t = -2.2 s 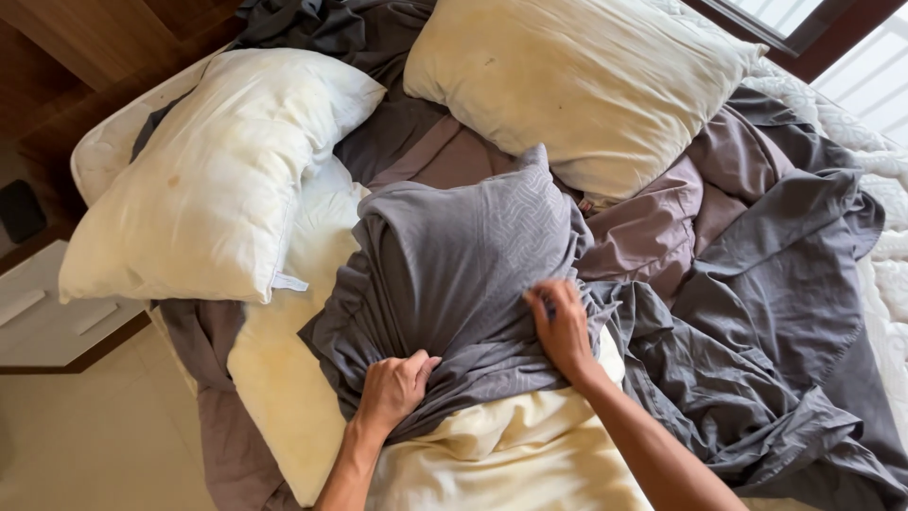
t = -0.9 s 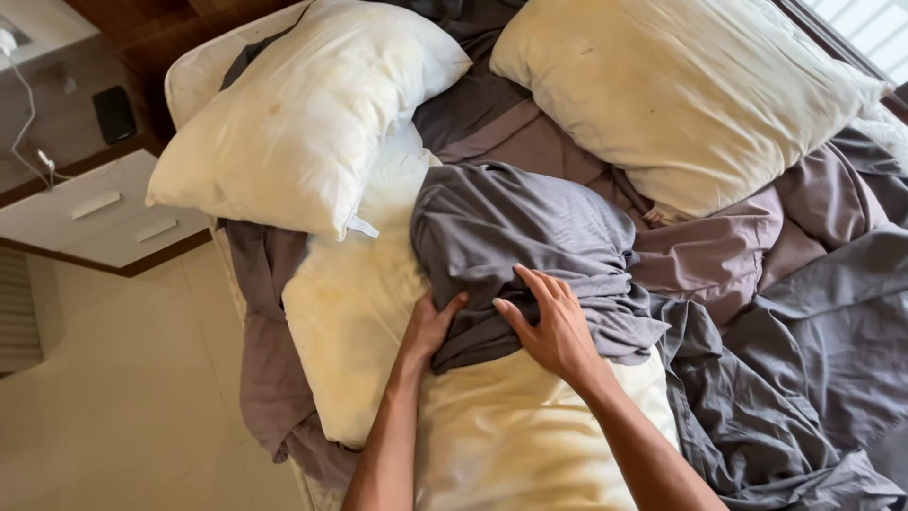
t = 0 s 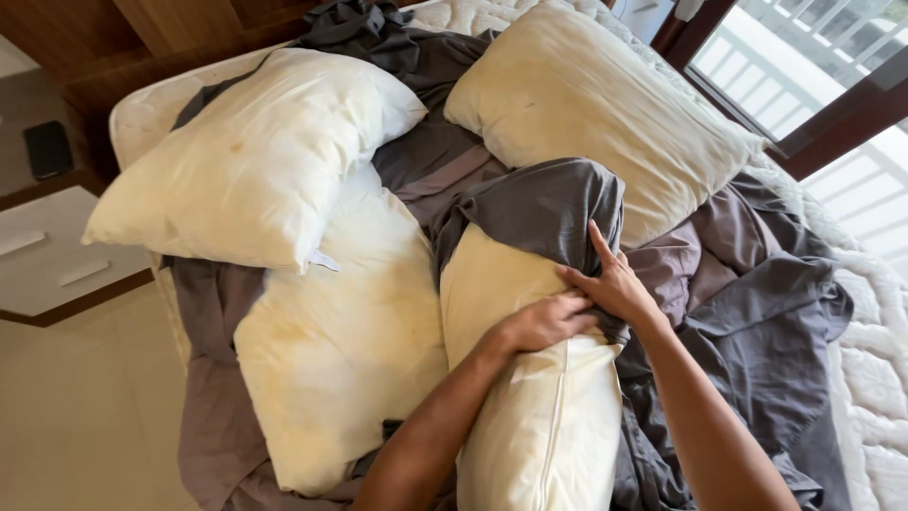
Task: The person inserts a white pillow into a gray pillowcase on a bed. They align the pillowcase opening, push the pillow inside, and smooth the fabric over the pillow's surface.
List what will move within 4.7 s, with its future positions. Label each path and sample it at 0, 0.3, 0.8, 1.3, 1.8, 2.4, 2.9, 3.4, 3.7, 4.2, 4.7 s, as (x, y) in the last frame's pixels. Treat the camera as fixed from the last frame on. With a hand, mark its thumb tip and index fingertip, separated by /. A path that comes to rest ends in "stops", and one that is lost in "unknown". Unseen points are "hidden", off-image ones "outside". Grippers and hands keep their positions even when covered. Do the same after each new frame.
gray patterned pillowcase: (546, 213) (556, 218) (558, 221) (519, 226) (538, 249) (544, 284) (531, 293) (512, 299) (515, 298) (527, 292) (522, 293)
yellowed white pillow: (532, 383) (554, 376) (540, 375) (514, 381) (507, 397) (502, 440) (509, 454) (515, 461) stops
left hand: (591, 318)/(591, 298) (485, 323)/(451, 320) (477, 265)/(466, 284) (479, 324)/(467, 333) (487, 261)/(483, 249) (492, 298)/(495, 274) (485, 342)/(483, 345) (490, 381)/(488, 385) (499, 357)/(490, 351) (548, 348)/(538, 346) (548, 379)/(520, 385)
right hand: (560, 270)/(594, 219) (590, 287)/(608, 239) (608, 319)/(625, 288) (573, 297)/(597, 256) (572, 317)/(576, 331) (544, 367)/(553, 380) (576, 358)/(587, 354) (593, 297)/(596, 308) (594, 323)/(598, 337) (578, 378)/(585, 388) (622, 288)/(621, 297)

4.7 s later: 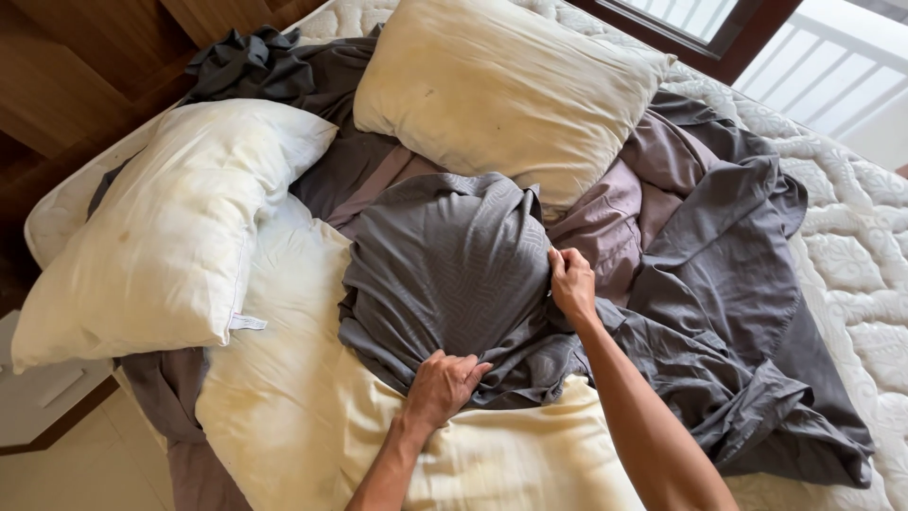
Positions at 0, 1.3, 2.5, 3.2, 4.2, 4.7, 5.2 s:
gray patterned pillowcase: (451, 284) (461, 287) (451, 298) (444, 286) (442, 289) (433, 289) (431, 303)
yellowed white pillow: (490, 454) (479, 453) (472, 457) (446, 445) (458, 444) (448, 447) (463, 453)
left hand: (491, 364)/(467, 377) (504, 370)/(507, 373) (449, 353)/(436, 368) (394, 339)/(380, 340) (426, 356)/(417, 356) (425, 352)/(415, 361) (408, 369)/(400, 393)
right hand: (550, 248)/(555, 256) (548, 297)/(563, 308) (527, 287)/(544, 273) (459, 296)/(479, 260) (487, 294)/(498, 268) (473, 348)/(472, 327) (496, 336)/(503, 338)

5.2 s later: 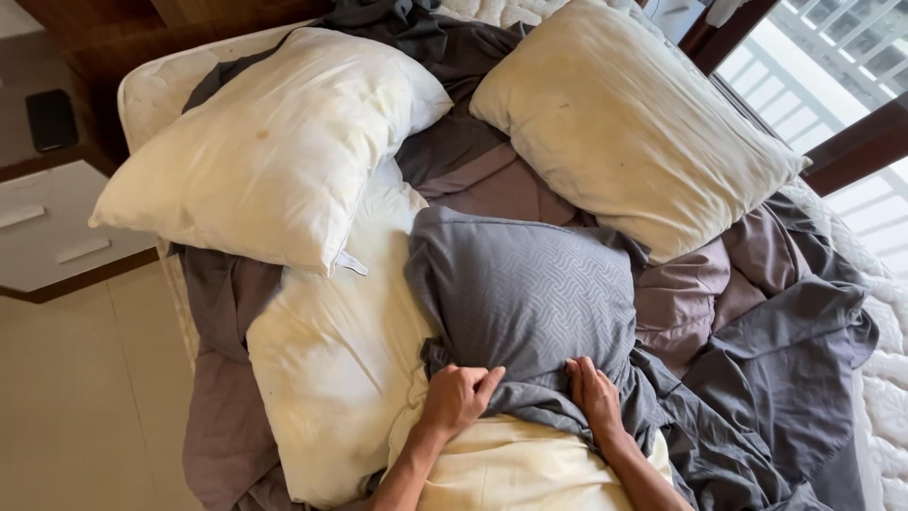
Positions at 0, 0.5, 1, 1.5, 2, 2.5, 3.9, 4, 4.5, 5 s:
gray patterned pillowcase: (528, 309) (535, 315) (554, 313) (559, 310) (561, 318) (555, 318) (582, 220) (590, 227) (623, 228) (658, 246)
yellowed white pillow: (518, 466) (525, 477) (542, 491) (555, 488) (552, 498) (541, 495) (550, 433) (585, 432) (618, 428) (614, 430)
left hand: (502, 366)/(480, 385) (517, 406)/(501, 393) (535, 395)/(526, 387) (561, 413)/(579, 377) (533, 411)/(558, 403) (562, 454)/(563, 413) (620, 354)/(617, 314) (648, 379)/(653, 324) (529, 349)/(504, 344) (539, 343)/(527, 363)
right hand: (573, 363)/(577, 368) (603, 369)/(612, 352) (608, 390)/(609, 391) (640, 378)/(638, 360) (658, 419)/(654, 409) (634, 373)/(631, 375) (702, 317)/(678, 259) (671, 294)/(672, 241) (680, 320)/(664, 251) (717, 345)/(731, 314)

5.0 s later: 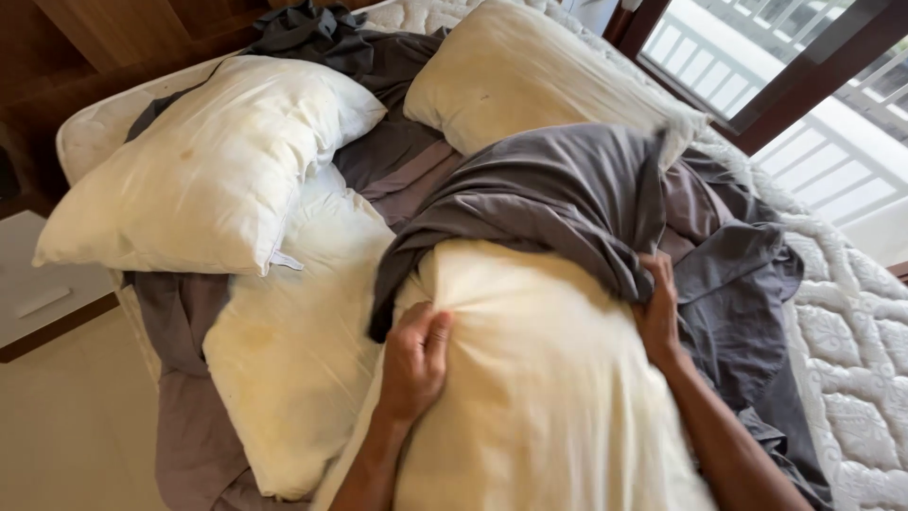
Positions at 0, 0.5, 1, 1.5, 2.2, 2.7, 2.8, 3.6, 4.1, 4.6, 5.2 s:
gray patterned pillowcase: (546, 206) (457, 256) (473, 267) (470, 296) (475, 294) (481, 301) (484, 306) (472, 293) (458, 291) (485, 246) (480, 276)
yellowed white pillow: (532, 383) (492, 414) (489, 426) (501, 470) (490, 473) (490, 483) (499, 490) (476, 472) (479, 469) (503, 428) (500, 458)
left hand: (440, 310)/(439, 333) (449, 351)/(433, 352) (430, 305)/(438, 301) (477, 426)/(444, 412) (460, 391)/(468, 360) (489, 369)/(493, 360) (489, 382)/(491, 378) (388, 383)/(399, 361) (414, 397)/(400, 370) (410, 351)/(404, 334) (444, 387)/(433, 345)
right hand: (624, 291)/(628, 260) (540, 309)/(556, 256) (531, 347)/(531, 333) (508, 326)/(495, 300) (534, 395)/(535, 360) (556, 401)/(555, 392) (557, 416)/(560, 409) (505, 312)/(533, 286) (515, 311)/(529, 316) (556, 228)/(555, 241) (563, 369)/(578, 333)

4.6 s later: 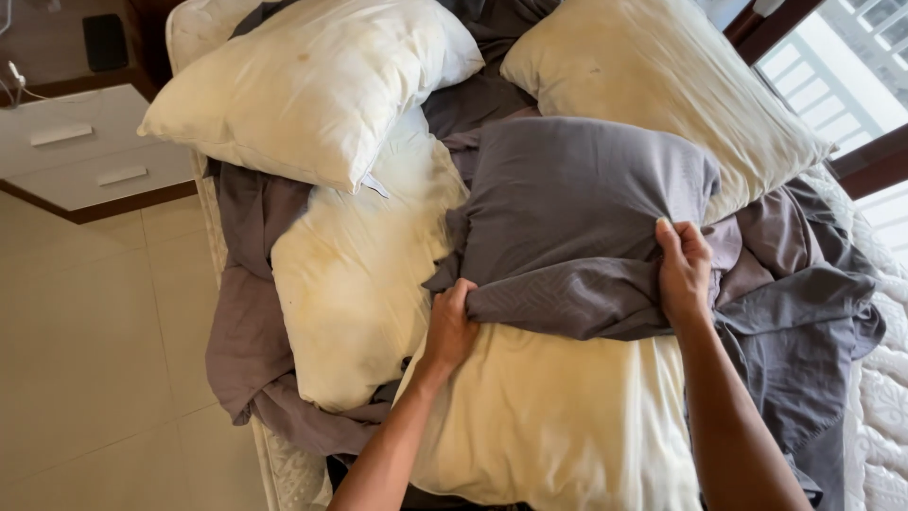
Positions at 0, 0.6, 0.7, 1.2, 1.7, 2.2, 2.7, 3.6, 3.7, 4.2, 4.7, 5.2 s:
gray patterned pillowcase: (579, 227) (565, 257) (571, 258) (568, 280) (571, 282) (581, 287) (561, 297) (551, 225) (548, 184) (601, 164) (588, 149) (552, 192)
yellowed white pillow: (553, 412) (546, 439) (554, 441) (543, 470) (559, 470) (544, 470) (527, 486) (518, 424) (522, 408) (577, 372) (583, 351) (513, 371)
left hand: (474, 314)/(474, 296) (505, 357)/(506, 313) (529, 354)/(539, 311) (521, 415)/(528, 406) (563, 428)/(571, 415) (615, 270)/(597, 233) (528, 331)/(494, 294) (604, 261)/(584, 240) (627, 261)/(591, 240) (605, 296)/(606, 275) (536, 271)/(524, 267) (561, 289)/(558, 275)
right hand: (660, 227)/(654, 239) (626, 371)/(650, 339) (620, 391)/(651, 349) (640, 451)/(649, 429) (684, 444)/(677, 429) (603, 278)/(631, 249) (621, 357)/(646, 348) (594, 325)/(623, 298) (599, 313)/(598, 290) (623, 258)/(673, 208) (655, 235)/(670, 211) (640, 321)/(670, 291)

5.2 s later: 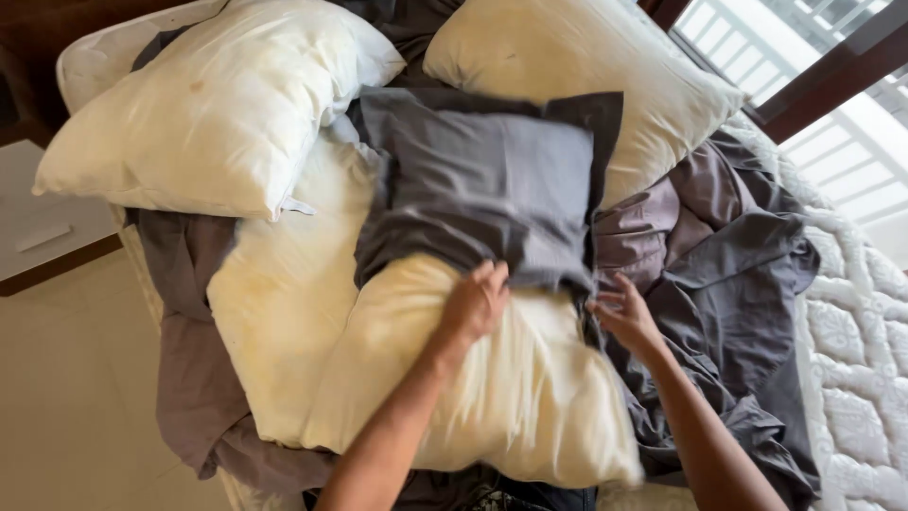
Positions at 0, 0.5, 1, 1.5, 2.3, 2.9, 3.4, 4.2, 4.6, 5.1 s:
gray patterned pillowcase: (485, 192) (502, 214) (505, 242) (500, 235) (503, 233) (501, 259) (511, 260) (509, 289) (516, 281) (508, 279)
yellowed white pillow: (475, 376) (488, 395) (492, 422) (490, 416) (501, 416) (487, 435) (497, 437) (491, 468) (521, 466) (522, 455)
left hand: (506, 287)/(501, 274) (443, 283)/(436, 271) (452, 373)/(428, 379) (459, 343)/(463, 324) (488, 341)/(486, 311) (379, 346)/(388, 343) (480, 383)/(486, 356) (387, 402)/(401, 391) (507, 425)/(512, 416) (458, 406)/(467, 390)
right hand: (592, 304)/(615, 271) (563, 313)/(559, 296) (552, 349)/(558, 327) (573, 352)/(576, 311) (583, 362)/(580, 322) (580, 397)/(574, 378) (569, 406)/(566, 403) (576, 451)/(571, 439) (597, 423)/(601, 413) (477, 453)/(495, 382)

